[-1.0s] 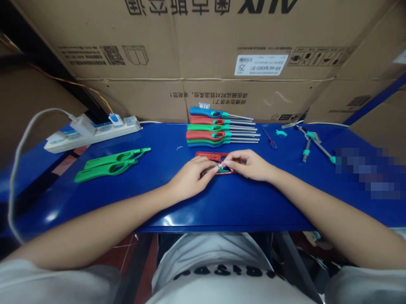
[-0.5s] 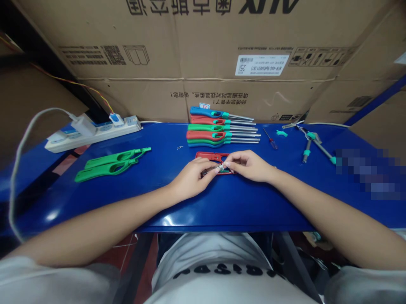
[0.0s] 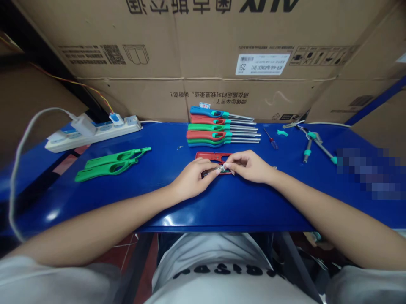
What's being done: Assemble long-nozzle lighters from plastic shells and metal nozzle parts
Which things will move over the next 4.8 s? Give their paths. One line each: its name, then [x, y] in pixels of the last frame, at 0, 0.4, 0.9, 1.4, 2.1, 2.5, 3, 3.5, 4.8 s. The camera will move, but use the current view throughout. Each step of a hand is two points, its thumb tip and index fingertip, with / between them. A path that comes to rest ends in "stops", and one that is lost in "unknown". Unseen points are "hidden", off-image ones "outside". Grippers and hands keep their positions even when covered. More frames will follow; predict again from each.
small white and metal valve part: [221, 168] [221, 164] [221, 164] [221, 165] [216, 169] [213, 171] [218, 173] [219, 173] hidden
left hand: [221, 171]/[225, 172] [220, 169]/[222, 169] [220, 167]/[222, 166] [220, 167]/[223, 168] [216, 171]/[213, 171] [211, 171]/[211, 172] [214, 178]/[219, 173] [217, 176]/[219, 176] [217, 175]/[220, 171]
right hand: [223, 166]/[225, 171] [222, 163]/[225, 165] [222, 162]/[226, 164] [222, 163]/[226, 167] [226, 153]/[227, 156] [225, 156]/[225, 158] [222, 168]/[224, 163] [221, 170]/[226, 166] [242, 172]/[239, 170]

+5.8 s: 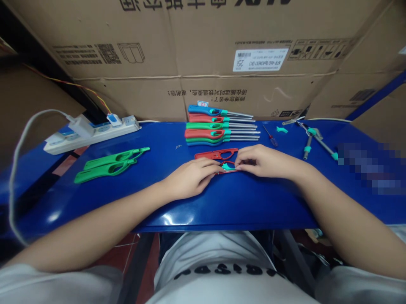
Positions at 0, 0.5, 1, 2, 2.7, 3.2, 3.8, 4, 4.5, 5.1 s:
right hand: [238, 168]/[237, 172] [238, 168]/[237, 171] [240, 172]/[235, 172] [236, 174]/[228, 173] [239, 172]/[230, 172] [238, 173]/[229, 173] [238, 175]/[229, 176] [238, 176]/[229, 175] [236, 177]/[229, 177] [237, 179]/[228, 178]

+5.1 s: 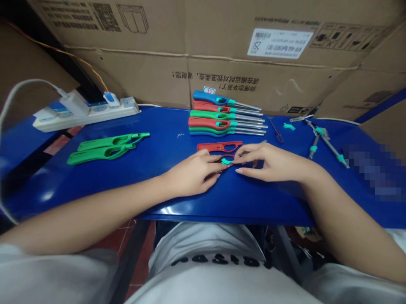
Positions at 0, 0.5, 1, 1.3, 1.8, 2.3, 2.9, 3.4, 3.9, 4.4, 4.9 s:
red lighter body with metal nozzle: [228, 163] [232, 162] [235, 165] [235, 165] [235, 165] [233, 164] [233, 164] [233, 158] [234, 149] [233, 149] [233, 145]
red plastic shell cover: [219, 147] [219, 147] [226, 141] [226, 151] [223, 157] [221, 161] [221, 162] [223, 155] [225, 147] [223, 153] [222, 147]
left hand: [220, 175]/[229, 170] [218, 171]/[231, 168] [216, 161]/[227, 153] [213, 157]/[220, 143] [213, 164]/[218, 154] [212, 166]/[216, 157] [213, 168]/[216, 160] [218, 160]/[212, 159] [214, 154]/[208, 149] [223, 147]/[218, 162] [216, 155]/[214, 152]
right hand: [240, 172]/[230, 171] [242, 153]/[233, 153] [241, 144]/[243, 145] [237, 146]/[240, 145] [235, 165]/[229, 153] [234, 167]/[227, 159] [231, 169]/[228, 159] [235, 159]/[239, 160] [239, 151]/[239, 150] [244, 147]/[237, 145] [252, 146]/[248, 134]

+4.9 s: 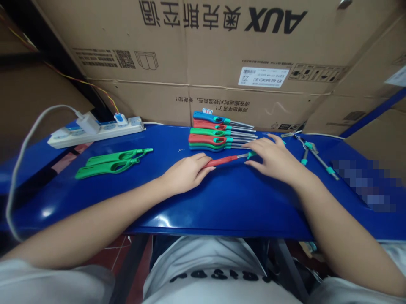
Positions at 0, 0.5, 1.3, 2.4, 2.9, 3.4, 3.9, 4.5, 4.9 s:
red lighter body with metal nozzle: [228, 160] [226, 166] [226, 168] [236, 173] [239, 176] [234, 183] [234, 181] [234, 182] [239, 179]
red plastic shell cover: [220, 161] [219, 166] [219, 170] [225, 172] [230, 176] [228, 181] [229, 180] [228, 181] [230, 178]
small red-handled screwdriver: [270, 148] [270, 148] [270, 148] [270, 147] [272, 123] [199, 149] [196, 144] [201, 150] [222, 139]
left hand: [214, 169]/[212, 166] [215, 172]/[217, 164] [216, 177]/[213, 175] [213, 176]/[217, 168] [215, 181]/[222, 174] [217, 188]/[223, 181] [217, 188]/[220, 184] [217, 188]/[222, 183] [219, 182]/[222, 177]
right hand: [247, 160]/[243, 149] [236, 168]/[233, 165] [240, 167]/[237, 171] [267, 151]/[274, 152] [272, 125]/[276, 122] [200, 153]/[200, 153] [204, 148]/[205, 146] [205, 155]/[206, 152] [230, 136]/[234, 137]

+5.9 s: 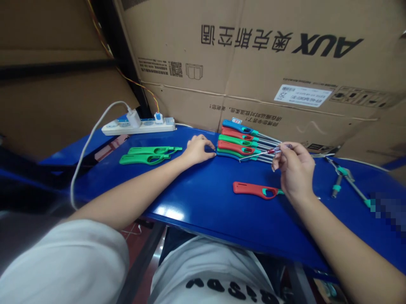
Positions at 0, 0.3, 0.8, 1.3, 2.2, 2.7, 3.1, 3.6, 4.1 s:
red lighter body with metal nozzle: [266, 192] [266, 192] [266, 192] [266, 192] [266, 192] [266, 192] [266, 192] [266, 192] [256, 190]
small red-handled screwdriver: [268, 152] [268, 153] [265, 153] [267, 151] [268, 153] [268, 155] [269, 154] [267, 163] [260, 165]
left hand: [214, 154]/[214, 150] [216, 154]/[216, 149] [212, 151]/[212, 151] [237, 155]/[232, 150] [239, 166]/[239, 166] [241, 170]/[242, 169] [242, 170]/[241, 171] [246, 184]/[244, 186] [245, 198]/[250, 182]
right hand: [279, 144]/[281, 148] [279, 143]/[280, 148] [277, 144]/[278, 149] [279, 145]/[279, 147] [282, 144]/[281, 147] [279, 146]/[282, 150] [280, 146]/[279, 148] [259, 160]/[266, 148] [252, 167]/[256, 147]

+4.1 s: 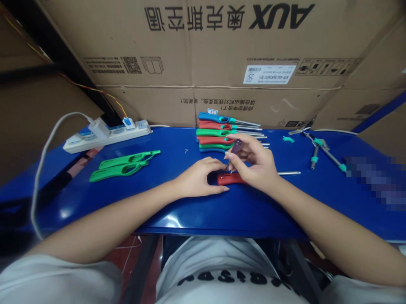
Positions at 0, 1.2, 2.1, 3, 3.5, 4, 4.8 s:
small red-handled screwdriver: [234, 155] [227, 161] [231, 160] [230, 160] [229, 161] [229, 163] [230, 165]
left hand: [229, 190]/[232, 173] [228, 192]/[225, 185] stops
right hand: [227, 158]/[227, 137] [227, 162]/[217, 149] [226, 163]/[221, 154] [225, 163]/[221, 156] [227, 162]/[219, 156] [231, 158]/[216, 147] [229, 163]/[217, 155]

